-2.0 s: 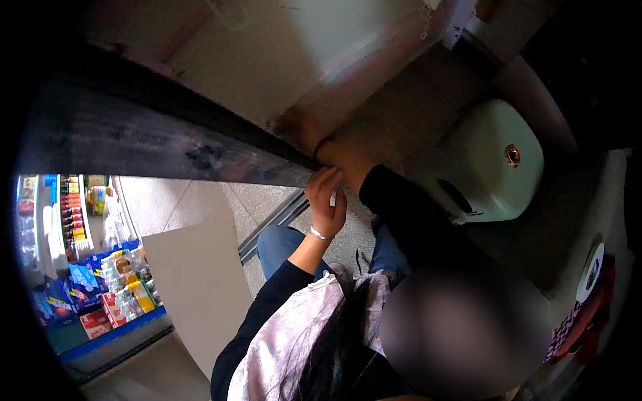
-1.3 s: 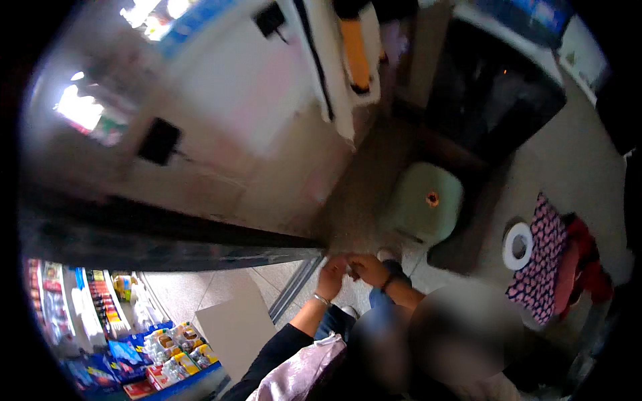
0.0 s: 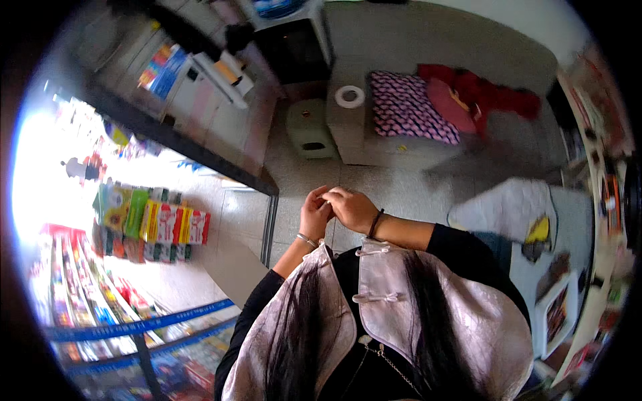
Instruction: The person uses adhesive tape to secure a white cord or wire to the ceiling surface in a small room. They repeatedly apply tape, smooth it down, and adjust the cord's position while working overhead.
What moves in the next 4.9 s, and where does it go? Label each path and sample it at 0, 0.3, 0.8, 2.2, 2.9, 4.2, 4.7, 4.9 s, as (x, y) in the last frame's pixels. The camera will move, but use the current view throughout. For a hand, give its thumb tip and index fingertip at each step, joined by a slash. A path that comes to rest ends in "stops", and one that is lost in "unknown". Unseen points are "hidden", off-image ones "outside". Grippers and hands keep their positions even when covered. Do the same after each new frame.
white tape roll: (349, 96) (349, 96) (349, 96) (349, 96) (276, 147) (237, 224) (248, 211) (257, 205)
left hand: (331, 201)/(328, 188) (352, 243)/(346, 219) (393, 271)/(396, 266) (302, 140)/(299, 137) (266, 125)/(274, 125) (248, 215)/(240, 224) (259, 204)/(251, 213) (265, 195)/(260, 200)
right hand: (333, 208)/(329, 198) (360, 243)/(357, 236) (507, 296)/(508, 288) (364, 112)/(362, 105) (295, 139)/(283, 135) (214, 203)/(211, 205) (219, 186)/(219, 184) (250, 162)/(247, 163)

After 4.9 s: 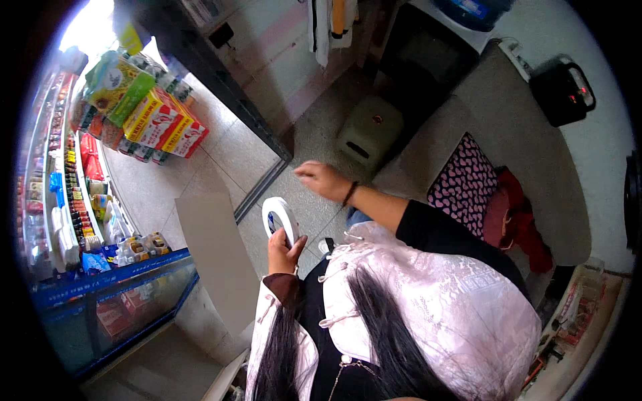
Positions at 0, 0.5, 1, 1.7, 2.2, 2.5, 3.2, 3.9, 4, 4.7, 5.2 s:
white tape roll: (280, 223) (315, 177) (324, 162) (306, 187) (298, 214) (297, 202) (341, 116) (311, 86) (305, 88) (322, 95) (325, 118)
pale green plastic stool: (370, 130) (370, 130) (374, 127) (332, 144) (307, 189) (301, 203) (300, 209) stops
left hand: (302, 238)/(291, 235) (334, 187)/(325, 190) (339, 168)/(333, 171) (322, 191)/(317, 193) (313, 220)/(307, 218) (316, 208)/(309, 202) (360, 120)/(349, 115) (328, 84)/(316, 78) (326, 84)/(314, 79) (341, 75)/(328, 84) (327, 105)/(311, 104)
right hand: (305, 179)/(299, 174) (378, 133)/(381, 123) (370, 128)/(375, 112) (323, 145)/(325, 127) (296, 191)/(297, 171) (298, 225)/(294, 216) (357, 98)/(352, 98) (327, 71)/(325, 71) (329, 70)/(325, 71) (326, 68)/(323, 71) (339, 94)/(333, 95)

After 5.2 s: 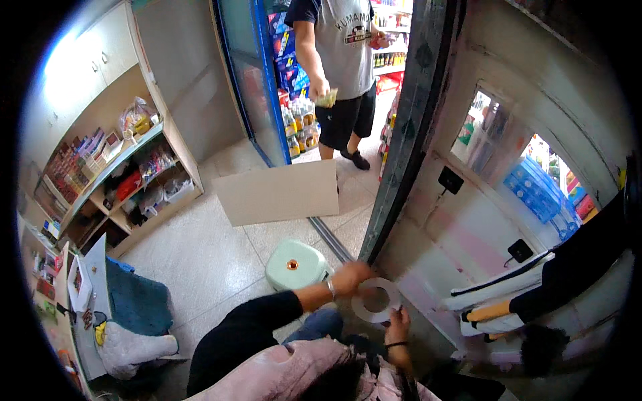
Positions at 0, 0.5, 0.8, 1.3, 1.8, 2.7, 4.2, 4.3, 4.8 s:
white tape roll: (376, 300) (393, 278) (420, 264) (418, 288) (398, 301) (422, 324) (414, 312) (415, 311) (425, 309)
folded banknotes: (326, 98) (322, 120) (337, 159) hidden hidden hidden hidden hidden hidden
left hand: (371, 292)/(374, 276) (317, 122)/(323, 111) (330, 165)/(334, 160) (269, 298)/(269, 295) (276, 310)/(275, 307) (299, 308)/(295, 306) (399, 319)/(412, 315) (400, 319)/(413, 315) (417, 312)/(423, 309)
right hand: (395, 311)/(396, 306) (409, 290)/(411, 287) (432, 280)/(436, 274) (426, 305)/(429, 303) (405, 319)/(409, 316) (429, 338)/(430, 337) (417, 327)/(418, 326) (418, 326)/(419, 327) (437, 332)/(439, 334)

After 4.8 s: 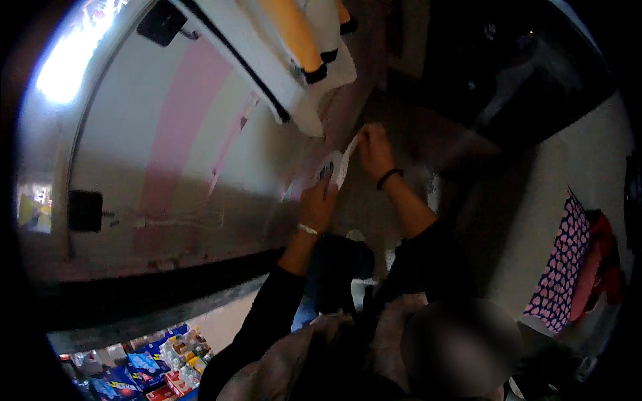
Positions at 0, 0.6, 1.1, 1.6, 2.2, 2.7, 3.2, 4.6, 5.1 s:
white tape roll: (329, 172) (340, 148) (339, 143) (331, 134) (338, 125) (339, 128) (347, 125) (345, 125) (325, 142)
left hand: (337, 186)/(330, 175) (353, 160)/(342, 139) (355, 155)/(345, 141) (348, 142)/(338, 123) (353, 132)/(343, 116) (358, 132)/(347, 116) (364, 134)/(352, 122) (360, 131)/(347, 120) (344, 142)/(331, 142)
right hand: (362, 137)/(364, 134) (372, 74)/(375, 67) (380, 53)/(384, 48) (369, 47)/(373, 45) (369, 45)/(374, 45) (374, 44)/(378, 45) (379, 41)/(385, 40) (352, 77)/(356, 66) (368, 58)/(370, 48)

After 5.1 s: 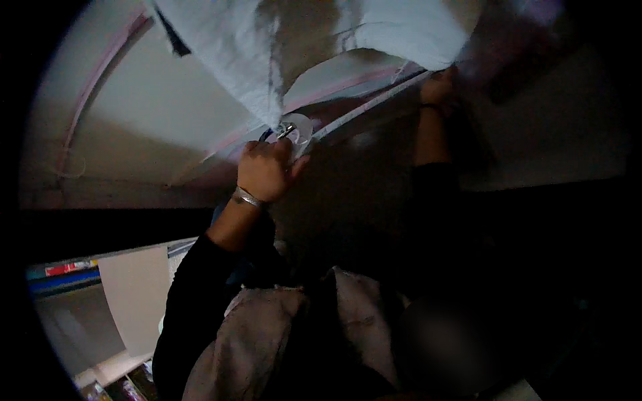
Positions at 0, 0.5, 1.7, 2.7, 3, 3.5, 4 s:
white tape roll: (288, 135) (250, 148) (215, 169) (212, 178) stops
left hand: (302, 160)/(285, 147) (275, 159)/(256, 157) (236, 173)/(219, 164) (232, 178)/(214, 171) (231, 176)/(213, 172) stops
right hand: (436, 70)/(448, 61) (426, 65)/(428, 46) (399, 81)/(403, 65) (343, 111)/(349, 84) (307, 130)/(307, 104) (301, 110)/(301, 107) (289, 113)/(293, 111)

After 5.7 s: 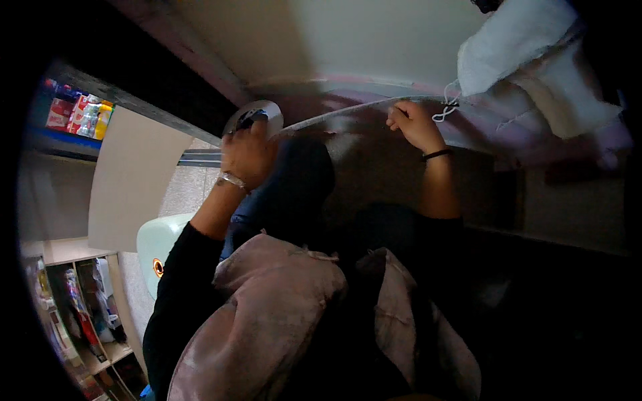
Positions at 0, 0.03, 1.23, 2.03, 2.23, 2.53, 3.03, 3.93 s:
white tape roll: (253, 124) (251, 124) (256, 117) (257, 118) (258, 119) (256, 123) (257, 119) (263, 109)
left hand: (276, 135)/(260, 124) (275, 136)/(259, 125) (281, 124)/(262, 118) (283, 120)/(264, 117) (284, 121)/(264, 118) (285, 124)/(264, 119) (281, 116)/(262, 115) (280, 101)/(265, 97)
right hand: (387, 109)/(389, 118) (390, 110)/(391, 119) (403, 93)/(402, 95) (368, 91)/(369, 91) (360, 90)/(361, 90) (362, 95)/(364, 97) (354, 92)/(357, 92) (306, 92)/(309, 91)

